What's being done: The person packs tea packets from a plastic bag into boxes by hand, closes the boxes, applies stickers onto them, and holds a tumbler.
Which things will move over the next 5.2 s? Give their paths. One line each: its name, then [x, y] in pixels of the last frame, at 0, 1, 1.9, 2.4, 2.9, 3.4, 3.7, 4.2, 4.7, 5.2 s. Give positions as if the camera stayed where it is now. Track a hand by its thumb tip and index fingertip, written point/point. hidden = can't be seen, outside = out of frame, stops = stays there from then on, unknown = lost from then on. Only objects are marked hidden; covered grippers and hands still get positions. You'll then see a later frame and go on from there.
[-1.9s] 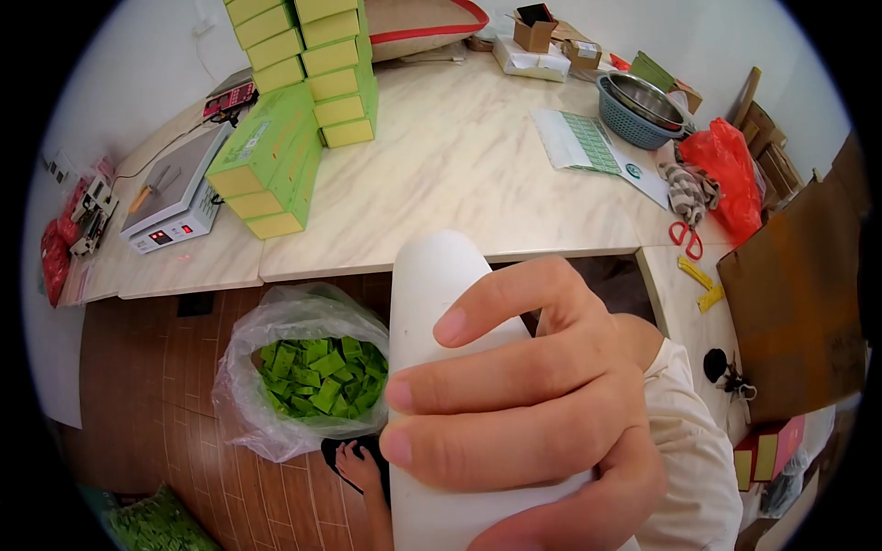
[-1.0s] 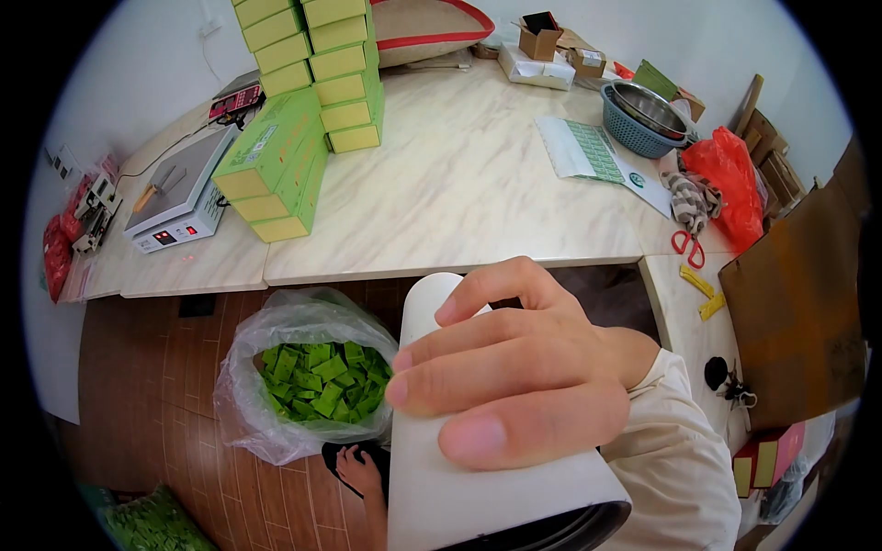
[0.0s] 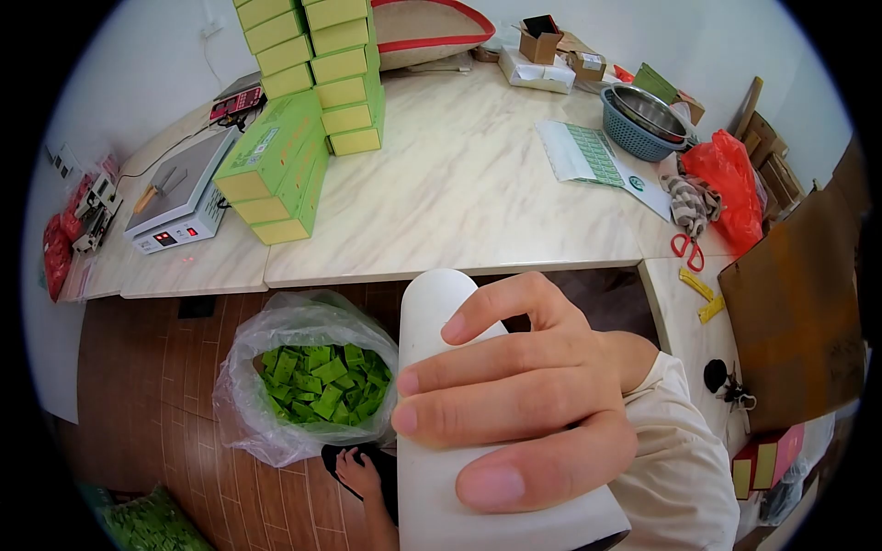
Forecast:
right hand: [467, 467]/[475, 474] [452, 456]/[460, 477] [445, 473]/[438, 486] [460, 430]/[441, 432] [458, 450]/[454, 456] [461, 461]/[467, 467] [464, 464]/[471, 470] [453, 470]/[455, 485] [451, 469]/[463, 489] [462, 484]/[476, 500]

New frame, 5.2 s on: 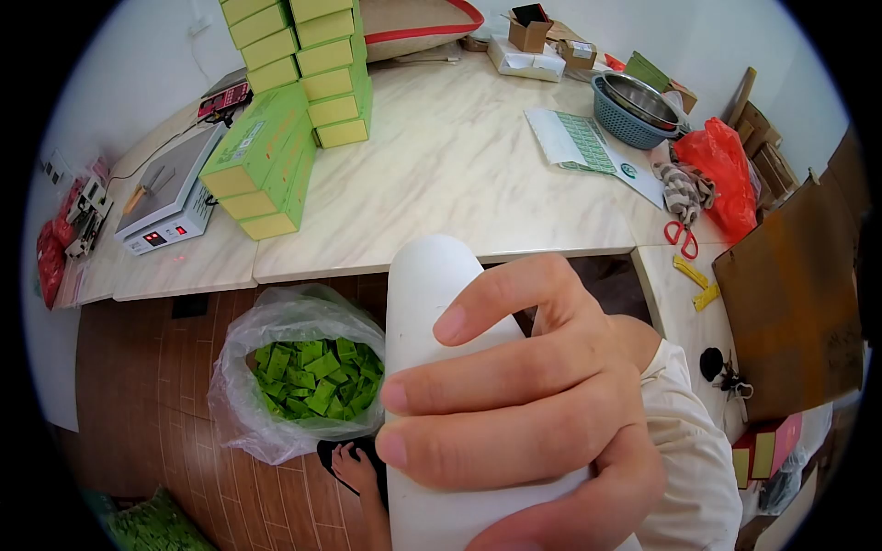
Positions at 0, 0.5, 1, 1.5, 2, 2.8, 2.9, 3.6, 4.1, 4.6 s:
white tumbler: [475, 416] [472, 411] [468, 427] [469, 426] [470, 432] [472, 437] [473, 436] [488, 436] [488, 434] [499, 434]
right hand: [444, 488]/[455, 510] [457, 475]/[468, 498] [442, 443]/[434, 450] [443, 442]/[412, 411] [448, 447]/[442, 458] [439, 475]/[430, 490] [439, 476]/[437, 498] [452, 504]/[483, 518] [460, 494]/[469, 515] [478, 450]/[449, 435]

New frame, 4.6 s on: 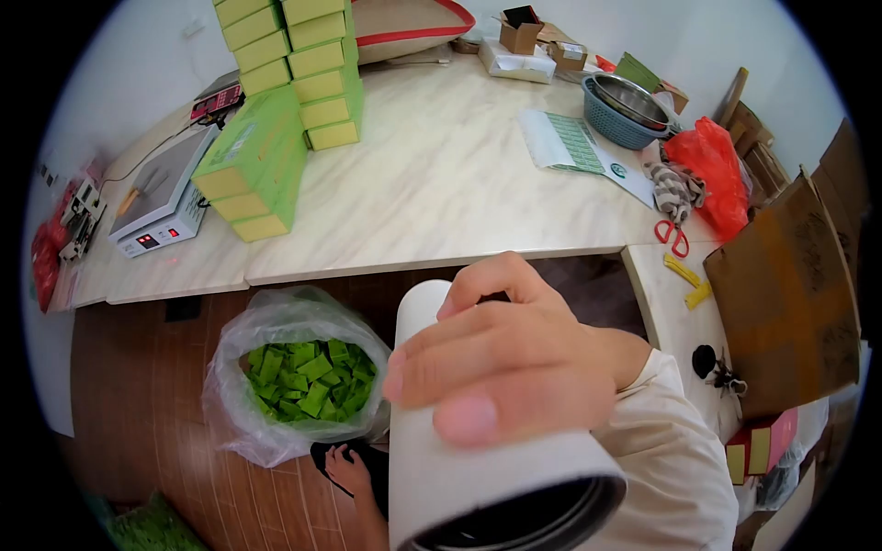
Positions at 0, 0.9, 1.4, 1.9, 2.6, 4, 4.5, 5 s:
white tumbler: [482, 424] [733, 306] [739, 307] [742, 307] hidden hidden hidden hidden
left hand: [352, 453]/[343, 448] [354, 441]/[347, 438] [355, 442]/[349, 439] [354, 440]/[349, 438] [327, 488]/[308, 493] [322, 513]/[312, 517] stops
right hand: [463, 442]/[431, 424] [740, 284]/[766, 290] [747, 283]/[771, 295] [726, 305]/[754, 321] [456, 359]/[460, 328] [415, 356]/[413, 330] [415, 349]/[415, 324] [415, 349]/[415, 324]

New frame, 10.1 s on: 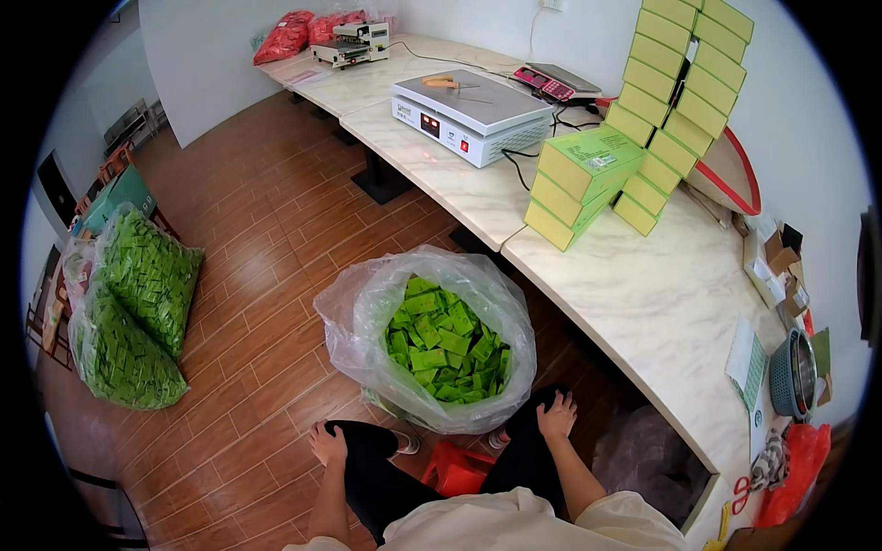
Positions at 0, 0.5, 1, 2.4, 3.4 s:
left hand: [336, 429]/[323, 422] [335, 429]/[323, 422] [333, 430]/[319, 426] [330, 502]/[309, 499] [342, 453]/[328, 443]

